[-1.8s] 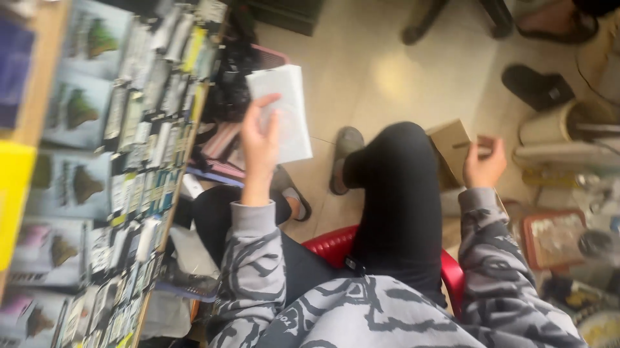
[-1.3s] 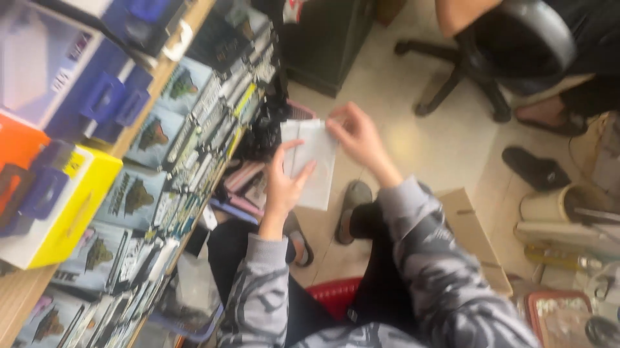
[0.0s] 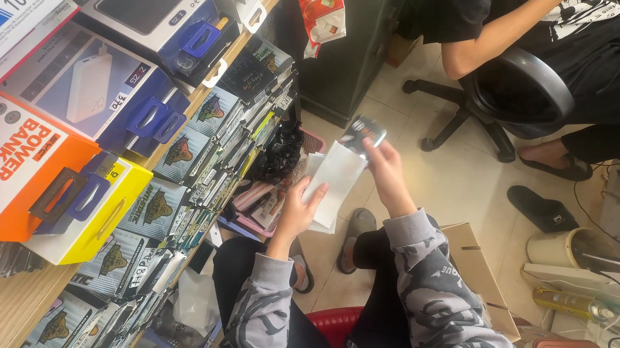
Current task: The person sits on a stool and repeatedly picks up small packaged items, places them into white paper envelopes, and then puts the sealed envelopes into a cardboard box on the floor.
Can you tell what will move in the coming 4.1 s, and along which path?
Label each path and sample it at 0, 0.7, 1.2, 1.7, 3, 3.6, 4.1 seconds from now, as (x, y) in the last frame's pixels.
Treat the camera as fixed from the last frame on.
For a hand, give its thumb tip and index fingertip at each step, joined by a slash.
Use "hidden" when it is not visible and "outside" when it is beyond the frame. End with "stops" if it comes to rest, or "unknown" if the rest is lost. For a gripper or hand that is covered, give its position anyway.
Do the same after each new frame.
white paper envelope: (335, 182) (317, 169) (303, 161) (305, 163) (312, 165) (303, 162) (306, 165)
black HD Glass screen protector: (362, 138) (347, 158) (332, 146) (334, 151) (338, 160) (332, 149) (336, 153)
left hand: (330, 182)/(325, 191) (320, 179)/(324, 193) (304, 178)/(313, 174) (306, 177)/(312, 189) (312, 181)/(317, 193) (305, 177)/(310, 191) (307, 178)/(316, 188)
right hand: (360, 137)/(356, 136) (355, 143)/(360, 131) (321, 181)/(305, 172) (324, 179)/(312, 164) (348, 150)/(354, 121) (347, 153)/(341, 136) (323, 190)/(310, 176)

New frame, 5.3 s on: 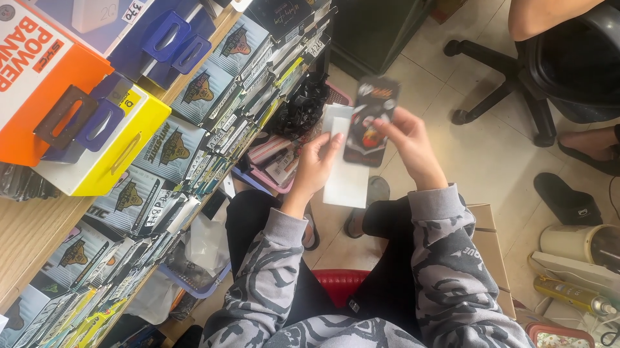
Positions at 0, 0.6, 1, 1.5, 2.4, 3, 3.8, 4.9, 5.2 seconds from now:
white paper envelope: (346, 167) (353, 169) (350, 171) (348, 170) (509, 201) (463, 284) hidden hidden hidden
white paper envelope: hidden hidden hidden hidden (349, 147) (370, 151) (344, 146) (355, 148) (355, 146)
black HD Glass screen protector: (371, 122) (400, 96) (378, 114) (367, 119) hidden hidden hidden hidden hidden
left hand: (341, 137)/(347, 141) (353, 142)/(355, 151) (351, 141)/(354, 152) (342, 142)/(345, 153) (344, 137)/(355, 133) (365, 144)/(374, 140) (338, 142)/(343, 131) (356, 151)/(352, 152) (350, 149)/(347, 153)
right hand: (368, 119)/(369, 116) (400, 101)/(404, 96) (375, 120)/(378, 107) (381, 118)/(381, 103) (531, 222)/(548, 222) (474, 302)/(479, 298) (464, 160)/(464, 154) (379, 111)/(378, 117) (394, 103)/(391, 111)

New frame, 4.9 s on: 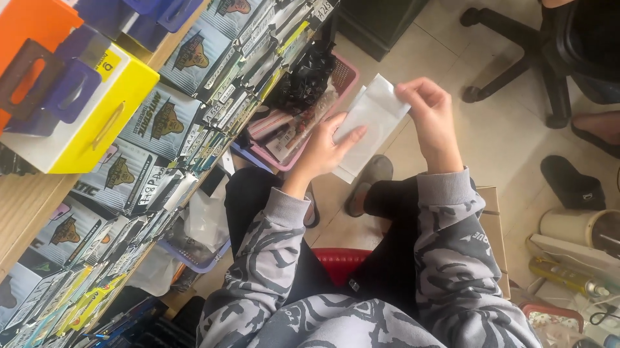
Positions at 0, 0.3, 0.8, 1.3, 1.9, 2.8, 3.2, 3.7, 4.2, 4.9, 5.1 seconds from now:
white paper envelope: (369, 126) (369, 123) (343, 106) (352, 96) (340, 86) (351, 90) (335, 85) (346, 88) (342, 87) (345, 89) (341, 86)
black HD Glass screen protector: hidden (405, 74) (398, 85) (385, 94) (375, 79) (382, 95) (371, 80) (377, 88) (376, 84) (381, 88) (374, 81)
left hand: (371, 129)/(366, 130) (364, 127)/(360, 131) (346, 114)/(349, 105) (348, 114)/(360, 110) (334, 108)/(346, 110) (342, 116)/(352, 120) (331, 108)/(341, 109) (338, 112)/(346, 123) (335, 107)/(349, 105) (336, 111)/(350, 115) (332, 108)/(345, 115)
right hand: (398, 84)/(397, 91) (416, 75)/(412, 85) (428, 73)/(419, 87) (411, 77)/(424, 56) (365, 113)/(347, 105) (395, 86)/(397, 54) (361, 128)/(341, 112) (404, 81)/(402, 54) (358, 124)/(342, 103) (364, 121)/(351, 99) (362, 131)/(345, 128)

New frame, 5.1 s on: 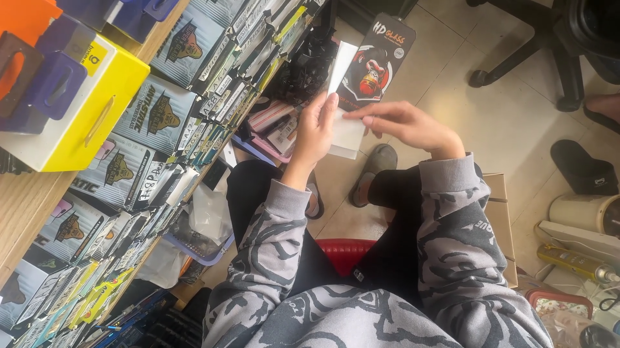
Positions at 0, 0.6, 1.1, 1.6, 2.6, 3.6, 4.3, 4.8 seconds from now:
white paper envelope: (340, 72) (354, 83) (354, 139) (361, 139) (353, 137) (497, 215) (476, 252) hidden
white paper envelope: (346, 133) (356, 138) hidden hidden hidden (368, 110) (371, 110) (355, 111)
black HD Glass screen protector: (374, 66) (390, 76) (379, 92) (414, 51) (367, 86) hidden hidden hidden
left hand: (331, 96)/(344, 103) (351, 106)/(355, 119) (346, 104)/(338, 128) (358, 112)/(362, 110) (349, 104)/(360, 103) (361, 101)/(372, 100) (361, 110)/(367, 93) (351, 103)/(339, 82)
right hand: (362, 119)/(345, 116) (404, 69)/(399, 55) (390, 80)/(385, 70) (429, 54)/(432, 40) (377, 95)/(374, 85) (519, 222)/(518, 226) (493, 253)/(510, 257) (414, 50)/(401, 48)

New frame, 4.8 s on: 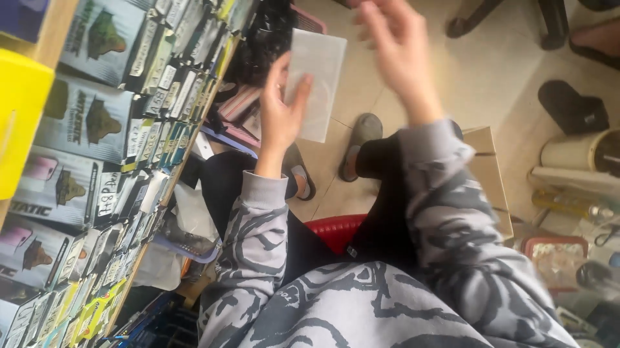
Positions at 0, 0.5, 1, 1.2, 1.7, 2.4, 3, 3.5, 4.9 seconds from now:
white paper envelope: (316, 85) (320, 86) (328, 95) (327, 92) (319, 92) (309, 102) (311, 103) (310, 103) (302, 96)
black HD Glass screen protector: hidden hidden (358, 34) (355, 27) (367, 31) (320, 28) (321, 35) (319, 35) (301, 31)
left hand: (309, 77)/(294, 55) (320, 81)/(311, 54) (322, 88)/(319, 78) (318, 85)/(317, 76) (308, 78)/(318, 87) (297, 74)/(303, 72) (299, 73)/(306, 75) (297, 73)/(295, 92) (286, 72)/(293, 78)
right hand: (365, 5)/(352, 5) (334, 35)/(338, 44) (378, 4)/(376, 25) (357, 23)/(352, 23) outside (307, 81)/(287, 55) (326, 59)/(309, 33) (344, 35)/(325, 20) (315, 92)/(291, 79)

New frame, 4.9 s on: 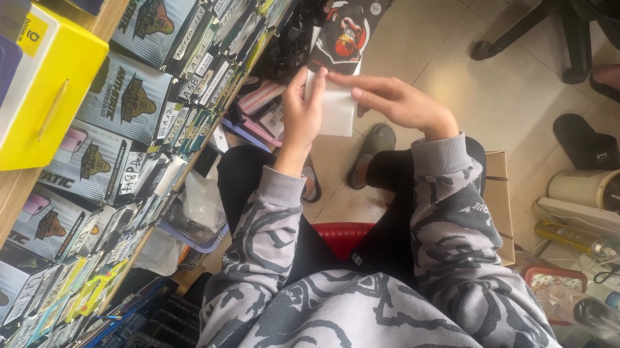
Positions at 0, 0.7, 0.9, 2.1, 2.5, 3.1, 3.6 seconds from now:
white paper envelope: (335, 99) (349, 108) (344, 108) (350, 109) (358, 114) (354, 107) (351, 111)
black HD Glass screen protector: (347, 34) (375, 46) (371, 42) (377, 45) (380, 48) (413, 22) (388, 38)
left hand: (323, 73)/(328, 79) (342, 79)/(333, 99) (339, 79)/(339, 93) (342, 81)/(345, 84) (357, 92)/(360, 73) (354, 87)/(345, 105) (346, 83)/(349, 96)
right hand: (352, 96)/(328, 80) (390, 38)/(396, 1) (353, 85)/(337, 55) (402, 30)/outside (391, 39)/(383, 29) (438, 15)/(438, 6) (401, 33)/(400, 27)

